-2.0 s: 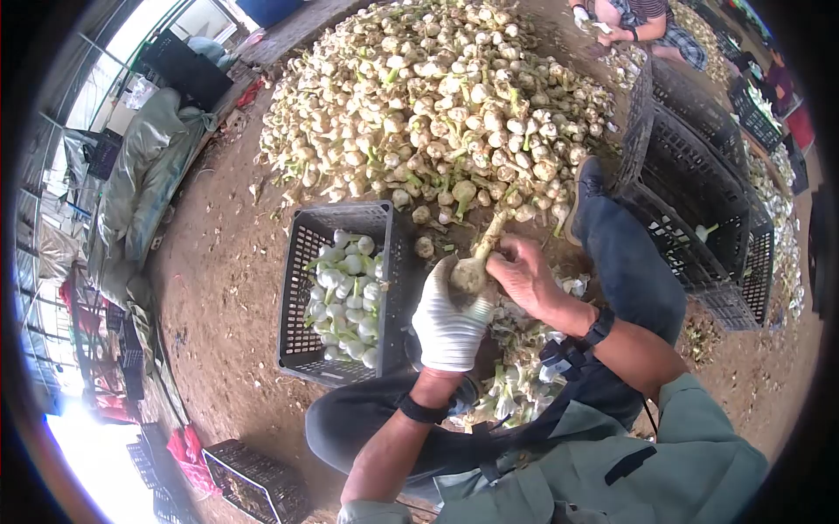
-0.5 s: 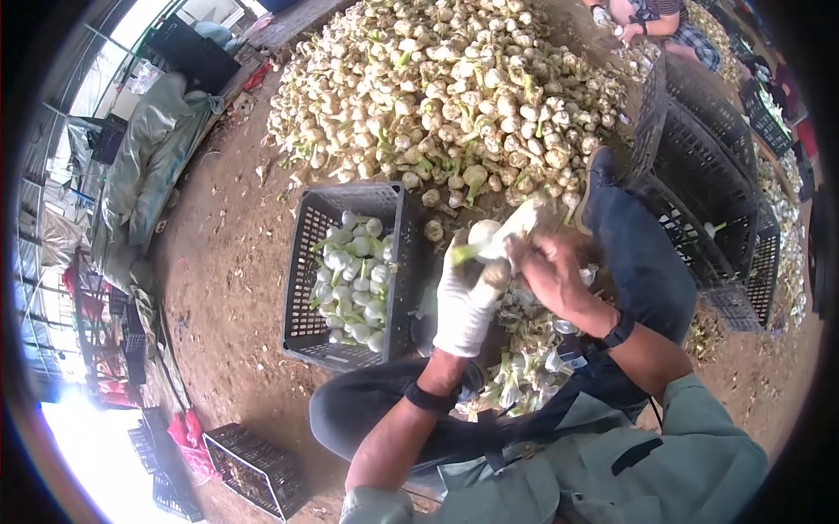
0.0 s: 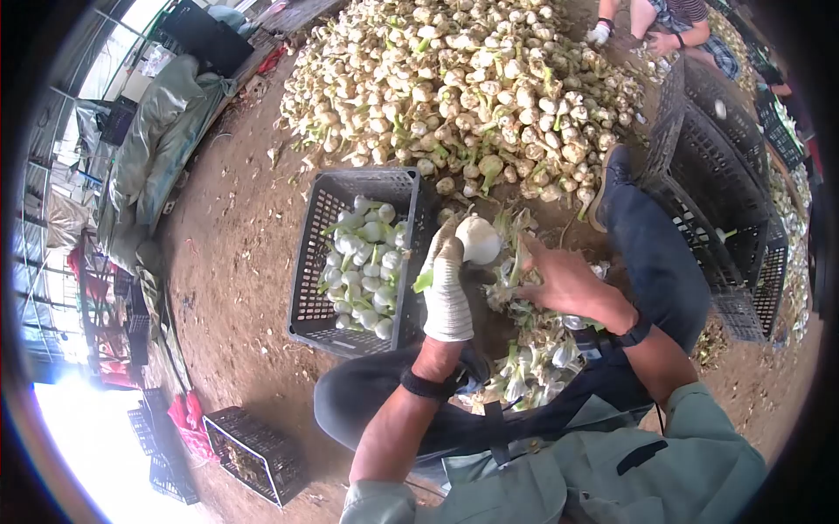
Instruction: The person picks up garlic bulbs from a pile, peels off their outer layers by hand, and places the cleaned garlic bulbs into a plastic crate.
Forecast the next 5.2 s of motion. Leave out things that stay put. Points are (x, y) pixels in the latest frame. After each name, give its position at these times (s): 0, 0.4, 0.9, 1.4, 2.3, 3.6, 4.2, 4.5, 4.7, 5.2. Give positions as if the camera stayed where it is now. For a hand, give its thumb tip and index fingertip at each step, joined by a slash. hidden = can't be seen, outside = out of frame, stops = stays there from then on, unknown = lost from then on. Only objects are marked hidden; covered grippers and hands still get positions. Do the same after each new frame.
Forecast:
large garlic bulb with green stem: (476, 241) (514, 256) (511, 262) (512, 269) hidden hidden hidden hidden hidden hidden
garlic bulb with long green stem: hidden hidden hidden hidden (529, 185) (527, 248) (599, 211) (622, 233) (649, 263) (697, 326)
left hand: (450, 234)/(456, 215) (495, 242)/(501, 223) (495, 254)/(490, 222) (495, 254)/(493, 232) (347, 253)/(408, 226) (528, 287)/(498, 241) (601, 253)/(580, 210) (687, 291)/(685, 239) (715, 329)/(719, 276) (702, 309)/(691, 276)
right hand: (529, 276)/(527, 235) (530, 254)/(523, 234) (538, 241)/(547, 230) (532, 238)/(524, 242) (533, 194)/(543, 192) (544, 232)/(538, 218) (605, 219)/(600, 225) (661, 242)/(666, 246) (697, 263)/(695, 265) (724, 321)/(709, 325)

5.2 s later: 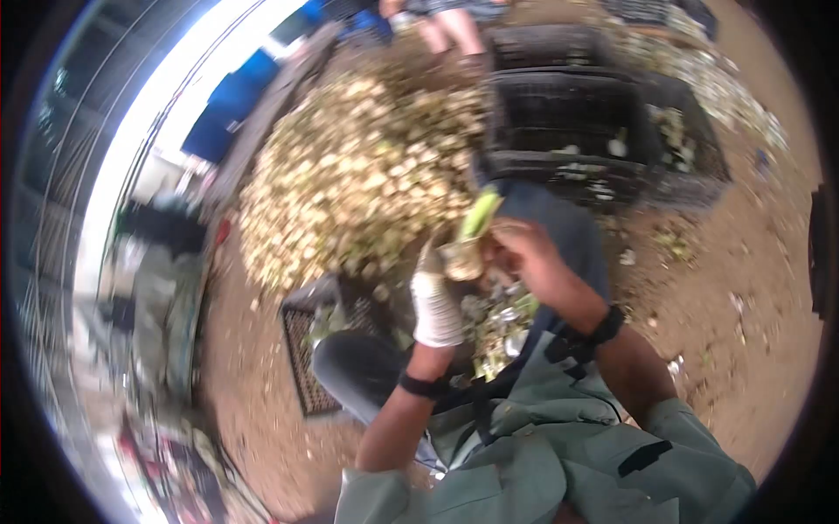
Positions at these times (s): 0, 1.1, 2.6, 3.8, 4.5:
garlic bulb with long green stem: (463, 258) (345, 267) (344, 286) (379, 288) hidden
left hand: (427, 248)/(446, 228) (323, 267)/(336, 255) (326, 286)/(339, 271) (354, 284)/(357, 265) (288, 314)/(310, 290)
right hand: (488, 235)/(485, 247) (346, 254)/(355, 255) (397, 265)/(397, 257) (401, 259)/(402, 253) (424, 265)/(427, 260)

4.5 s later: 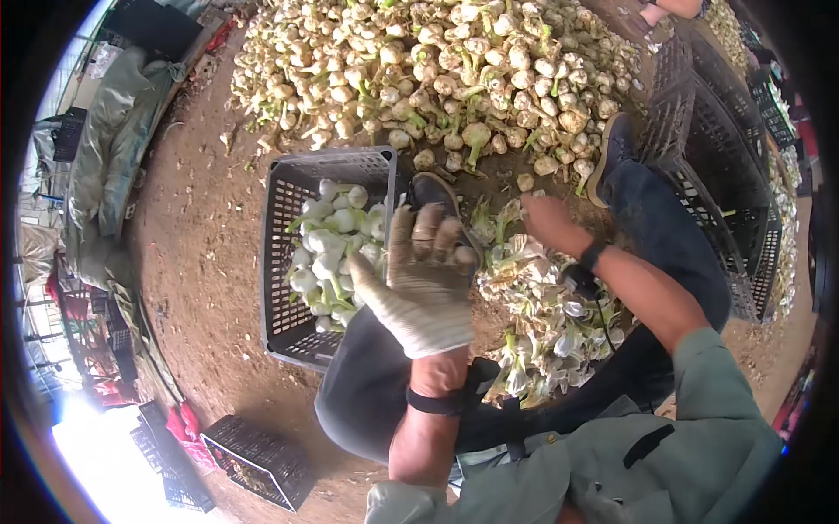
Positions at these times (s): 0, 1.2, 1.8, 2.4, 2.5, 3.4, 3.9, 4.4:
small garlic bulb: (526, 182) (535, 219) (533, 233) (527, 238) (528, 244) (537, 228) (511, 233) (531, 242)
left hand: (345, 255)/(405, 211) (580, 250)/(560, 213) (564, 252)/(570, 234) (559, 253)/(563, 241) (541, 239)/(571, 254) (564, 250)/(552, 223) (509, 225)/(532, 220) (550, 246)/(552, 217)
right hand: (529, 213)/(532, 206) (594, 217)/(590, 219) (584, 232)/(579, 235) (584, 235)/(571, 238) (589, 238)/(571, 245) (587, 238)/(580, 238) (578, 227)/(573, 213) (572, 260)/(578, 246)

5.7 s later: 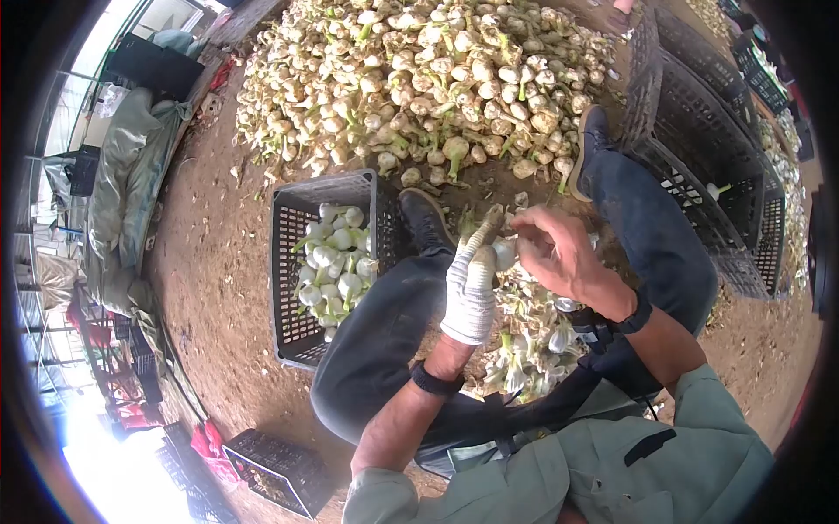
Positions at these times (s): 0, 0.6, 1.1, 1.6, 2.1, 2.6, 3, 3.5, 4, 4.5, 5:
small garlic bulb: (502, 253) (499, 257) (503, 236) (504, 236) (507, 243) (505, 248) (506, 250) (504, 242) (505, 247) hidden hidden
medium garlic bulb: (524, 168) (524, 168) (524, 168) (524, 168) (524, 168) (524, 168) (524, 168) (524, 168) (524, 168) (524, 168) (505, 219)
left hand: (488, 244)/(493, 217) (502, 263)/(480, 209) (503, 255)/(485, 210) (503, 248)/(494, 219) (501, 259)/(494, 220) (492, 260)/(497, 221) (491, 258)/(500, 224) (491, 255)/(494, 224) (486, 255)/(493, 229) (335, 243)/(385, 214) (422, 232)/(431, 220)
right hand: (520, 245)/(518, 229) (530, 216)/(533, 212) (516, 240)/(514, 229) (524, 234)/(524, 232) (524, 239)/(528, 236) (525, 246)/(528, 242) (524, 248)/(526, 247) (511, 244)/(528, 242) (516, 229)/(528, 228) (520, 190)/(522, 171) (504, 220)/(505, 200)

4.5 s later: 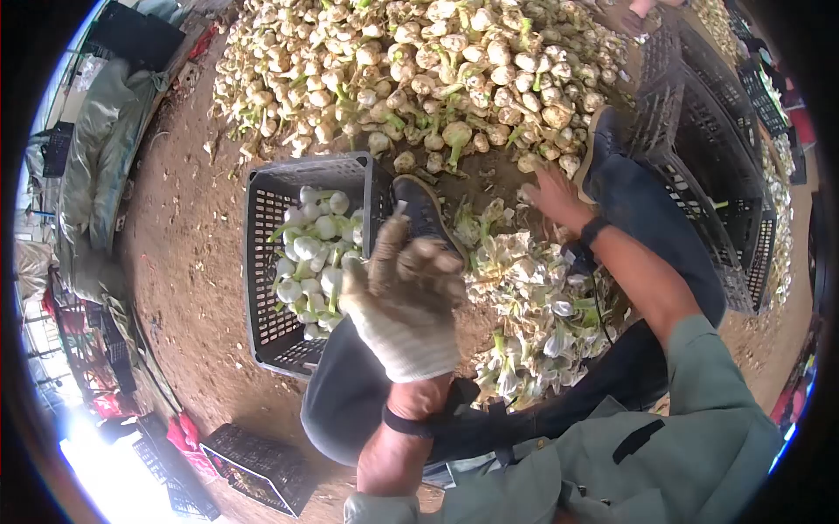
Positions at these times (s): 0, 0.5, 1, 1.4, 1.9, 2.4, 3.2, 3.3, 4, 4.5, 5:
medium garlic bulb: (528, 162) (513, 218) (520, 254) (531, 252) (533, 262) (530, 269) (523, 250) (527, 241) (531, 204) (466, 272) (535, 263)
left hand: (340, 260)/(403, 221) (446, 243)/(452, 226) (539, 272)/(508, 222) (543, 270)/(524, 229) (554, 278)/(522, 234) (524, 264)/(514, 225) (519, 260)/(533, 247) (527, 262)/(507, 227) (535, 262)/(503, 218) (416, 261)/(457, 222) (527, 264)/(518, 224)
right hand: (530, 188)/(533, 168) (515, 222)/(515, 198) (571, 259)/(570, 226) (550, 234)/(547, 234) (560, 249)/(557, 246) (551, 250)/(537, 243) (564, 244)/(551, 213) (564, 241)/(551, 217) (562, 201)/(560, 184) (544, 249)/(548, 224) (542, 289)/(548, 257)

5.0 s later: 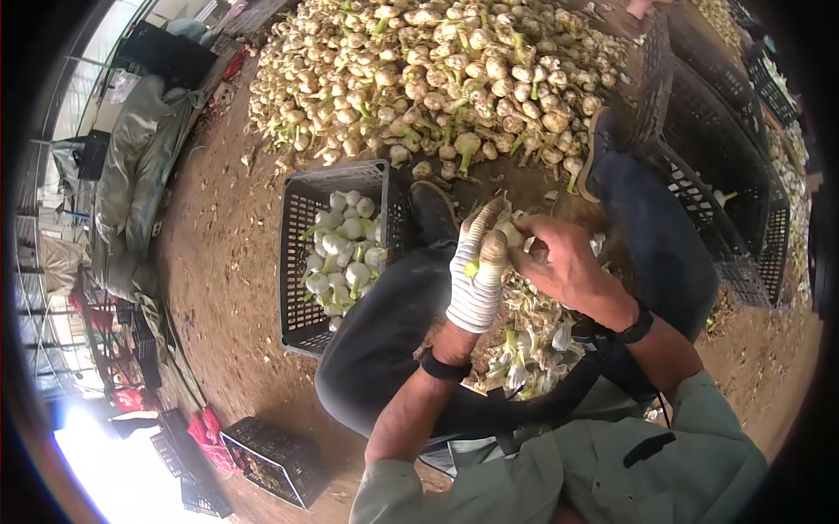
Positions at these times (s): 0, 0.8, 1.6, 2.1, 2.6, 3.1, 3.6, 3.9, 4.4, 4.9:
medium garlic bulb: (509, 233) (510, 247) (495, 248) (539, 236) hidden hidden hidden hidden hidden hidden
large greenish garlic bulb: (467, 144) (467, 144) (467, 144) (467, 144) (467, 144) (465, 153) (501, 225) (501, 227) (501, 229) (489, 245)
left hand: (494, 229)/(495, 203) (503, 244)/(504, 210) (470, 227)/(486, 225) (537, 255)/(515, 213) (534, 262)/(531, 231) (505, 249)/(511, 229) (492, 231)/(494, 200) (519, 244)/(491, 206) (521, 246)/(472, 213) (450, 223)/(505, 218)
right hand: (515, 254)/(518, 226) (527, 233)/(536, 224) (544, 208)/(540, 201) (548, 216)/(526, 230) (516, 162)/(515, 145) (472, 151)/(468, 145) (536, 189)/(528, 188) (535, 210)/(529, 207) (524, 207)/(518, 212) (534, 214)/(525, 221)

